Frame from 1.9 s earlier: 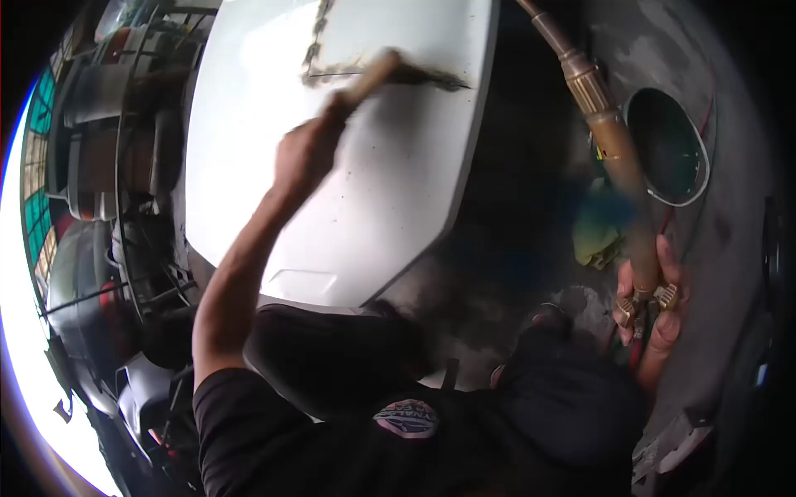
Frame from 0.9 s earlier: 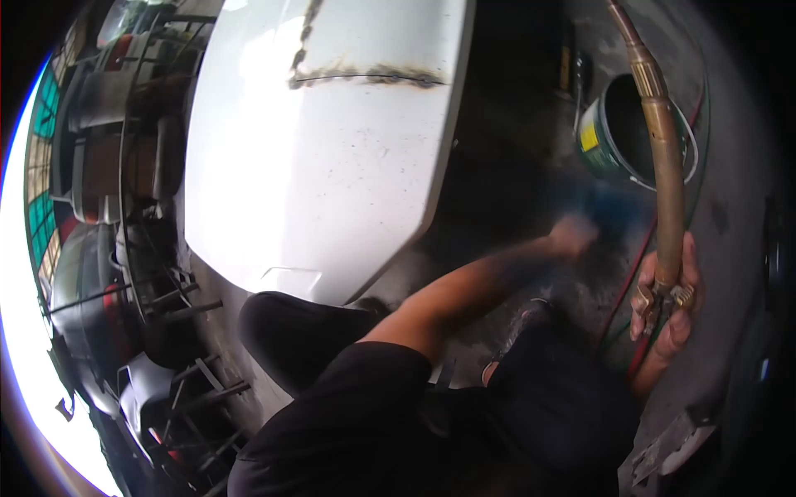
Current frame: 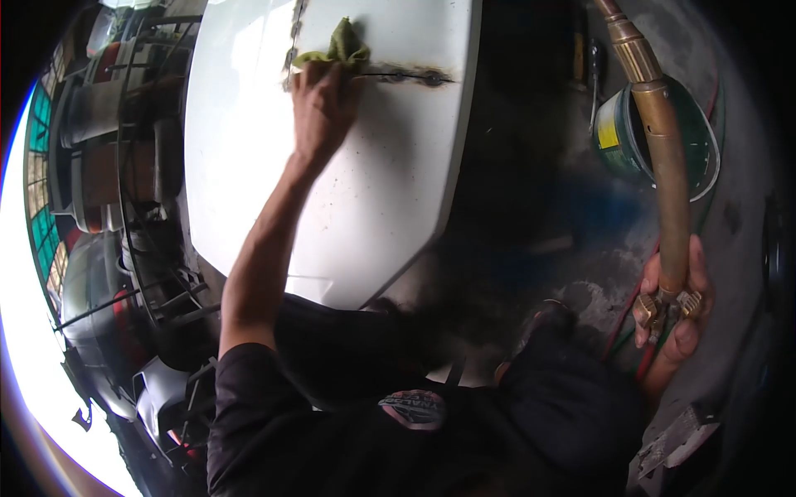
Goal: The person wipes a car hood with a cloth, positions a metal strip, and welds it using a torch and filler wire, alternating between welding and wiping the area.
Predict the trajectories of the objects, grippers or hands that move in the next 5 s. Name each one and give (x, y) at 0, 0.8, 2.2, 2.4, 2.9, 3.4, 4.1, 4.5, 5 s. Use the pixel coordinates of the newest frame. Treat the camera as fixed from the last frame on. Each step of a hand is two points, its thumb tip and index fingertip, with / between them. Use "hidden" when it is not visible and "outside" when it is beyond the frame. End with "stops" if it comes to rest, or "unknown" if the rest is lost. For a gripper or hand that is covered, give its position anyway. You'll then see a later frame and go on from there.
brass gas welding torch: (657, 114) (667, 94) (657, 116) (661, 129) (675, 145) (701, 138) (683, 145) (670, 133) (692, 157)
green cloth: (336, 52) (551, 110) hidden (324, 58) (301, 71) (592, 182) (367, 77) (442, 96) (520, 188)
left hand: (358, 81)/(354, 68) (541, 103)/(555, 89) (467, 95)/(477, 74) (329, 77)/(333, 64) (311, 84)/(315, 75) (557, 196)/(585, 171) (351, 78)/(357, 67) (422, 117)/(432, 100) (536, 277)/(555, 259)
right hand: (685, 332)/(688, 224) (690, 348)/(698, 224) (681, 339)/(689, 230) (681, 342)/(691, 240) (686, 349)/(697, 250) (686, 368)/(700, 259) (681, 367)/(696, 264) (678, 365)/(688, 250) (682, 363)/(694, 267)

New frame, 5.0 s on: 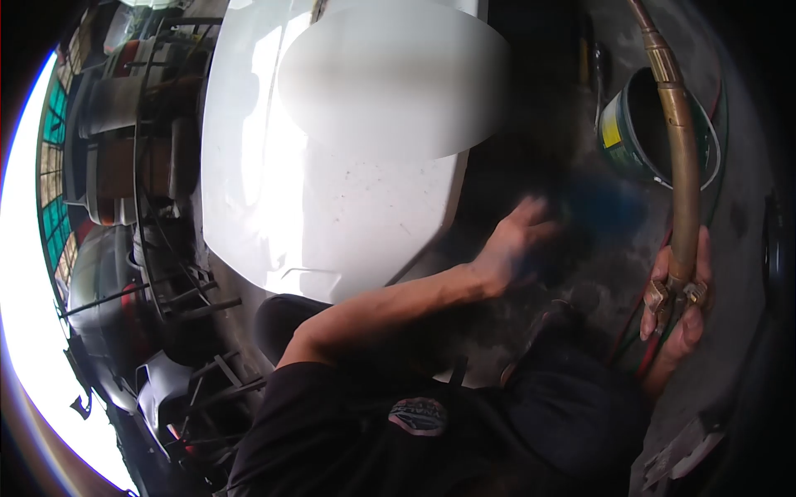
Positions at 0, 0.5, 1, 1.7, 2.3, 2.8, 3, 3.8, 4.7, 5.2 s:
brass gas welding torch: (677, 114) (674, 115) (677, 137) (677, 145) (661, 125) (670, 134) (668, 135) (654, 130) (499, 131) (392, 233)
green cloth: (527, 163) (575, 242) (574, 208) (581, 141) stops
flat dark metal strip: hidden hidden hidden hidden hidden (290, 46) (320, 36) hidden hidden hidden
left hand: (547, 244)/(564, 226) (574, 223)/(577, 211) (572, 202)/(575, 190) (526, 197)/(519, 186) (548, 174)/(547, 136) (322, 58)/(327, 50) (353, 50)/(356, 47) (366, 40)/(374, 39) (377, 55)/(381, 52) (388, 33)/(388, 26)
right hand: (696, 307)/(694, 220) (700, 286)/(690, 204) (705, 276)/(688, 202) (703, 277)/(685, 204) (690, 287)/(684, 211) (692, 292)/(687, 219) (689, 293)/(687, 220) (676, 287)/(679, 210) (622, 317)/(614, 224) (574, 336)/(529, 257)

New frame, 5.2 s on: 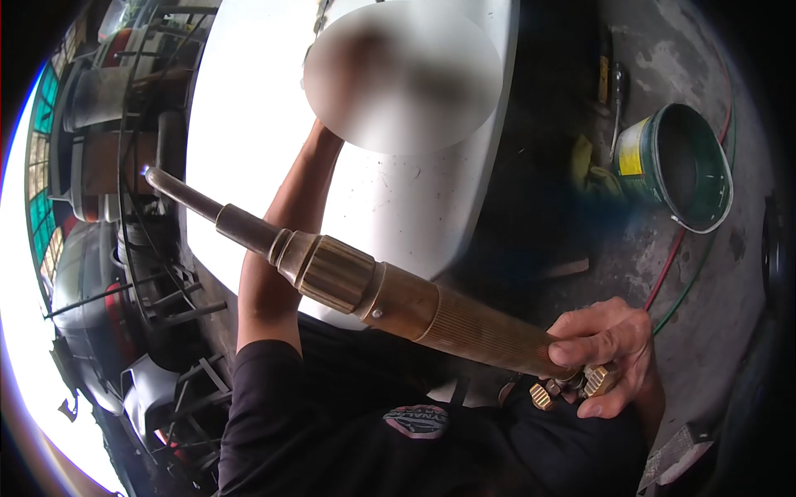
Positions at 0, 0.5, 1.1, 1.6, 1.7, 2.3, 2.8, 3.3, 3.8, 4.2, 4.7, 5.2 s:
brass gas welding torch: (392, 301) (478, 233) (579, 180) (505, 226) (488, 235) (573, 199) (603, 184) (523, 177) (502, 171) stops
coiled filler wire: hidden hidden hidden hidden hidden hidden (481, 252) (295, 235) stops
left hand: (392, 39)/(392, 30) (406, 32)/(399, 21) (421, 40)/(420, 16) (413, 45)/(418, 25) (413, 51)/(417, 27) (482, 240)/(480, 217) (447, 285)/(451, 263) (276, 178)/(279, 168) (279, 180)/(281, 172) (280, 178)/(285, 170) unknown
right hand: (578, 414)/(548, 348) (598, 407)/(603, 324) (613, 422)/(658, 334) (602, 416)/(618, 342) (599, 419)/(604, 343) (650, 392)/(652, 292) (669, 383)/(672, 281) (615, 314)/(589, 244) (592, 288)/(566, 228) stops

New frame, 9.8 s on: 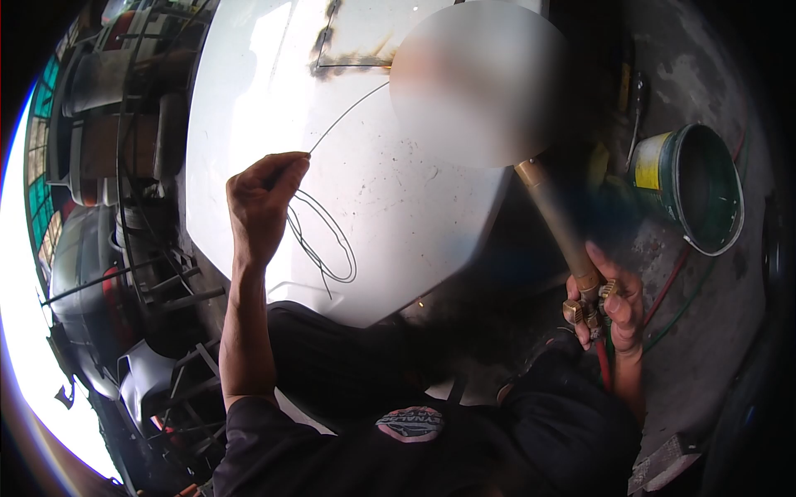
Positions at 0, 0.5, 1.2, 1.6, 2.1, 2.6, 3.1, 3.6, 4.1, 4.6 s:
brass gas welding torch: (530, 175) (539, 195) (563, 253) (525, 292) (604, 312) (626, 249) (661, 226) (665, 240) (702, 301) (689, 294)
flat dark metal strip: hidden hidden hidden (502, 3) (463, 25) (442, 38) (445, 32) (420, 25) hidden hidden
coiled filler wire: (313, 222) (349, 249) (408, 292) hidden hidden hidden hidden hidden hidden hidden
right hand: (611, 299)/(590, 241) (611, 299)/(590, 241) (631, 379)/(623, 301) (605, 389)/(595, 329) (642, 417)/(657, 342) (651, 452)/(683, 381) (656, 447)/(696, 360) (659, 456)/(689, 359) (683, 430)/(704, 325) (677, 420)/(697, 315)

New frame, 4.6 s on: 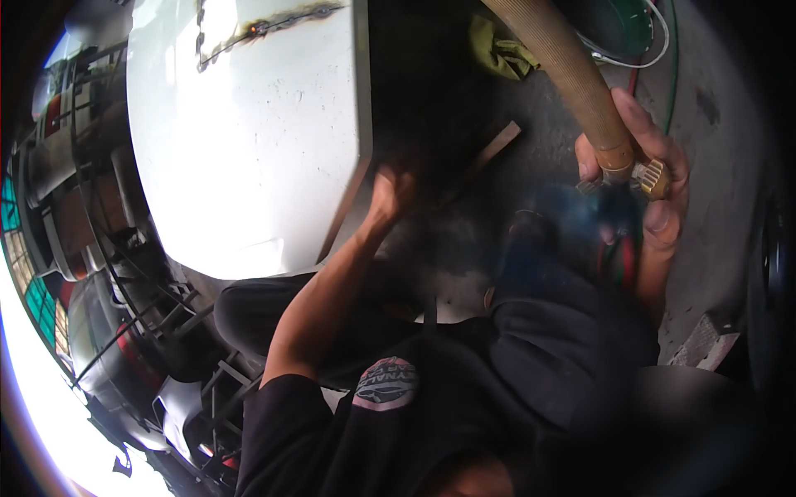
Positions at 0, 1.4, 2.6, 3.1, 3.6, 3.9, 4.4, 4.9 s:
brass gas welding torch: (547, 37) outside outside outside outside outside outside outside
wooden-handled hammer: (481, 159) (205, 84) (210, 67) (307, 67) (514, 186) stops
green cloth: (500, 51) (500, 51) (500, 51) (500, 51) (500, 51) (515, 47) outside (217, 45)
left hand: (420, 170)/(423, 155) (203, 121)/(194, 94) (209, 121)/(200, 96) (288, 124)/(279, 78) (463, 161)/(469, 120) (496, 66)/(500, 43) (361, 12)/outside (244, 45)/(238, 42)
right hand: (660, 217)/(603, 75) (673, 242)/(613, 44) (631, 121)/outside (583, 120)/outside (669, 178)/(612, 42) (699, 182)/(650, 55) (698, 181)/(650, 50) (655, 181)/(616, 66)

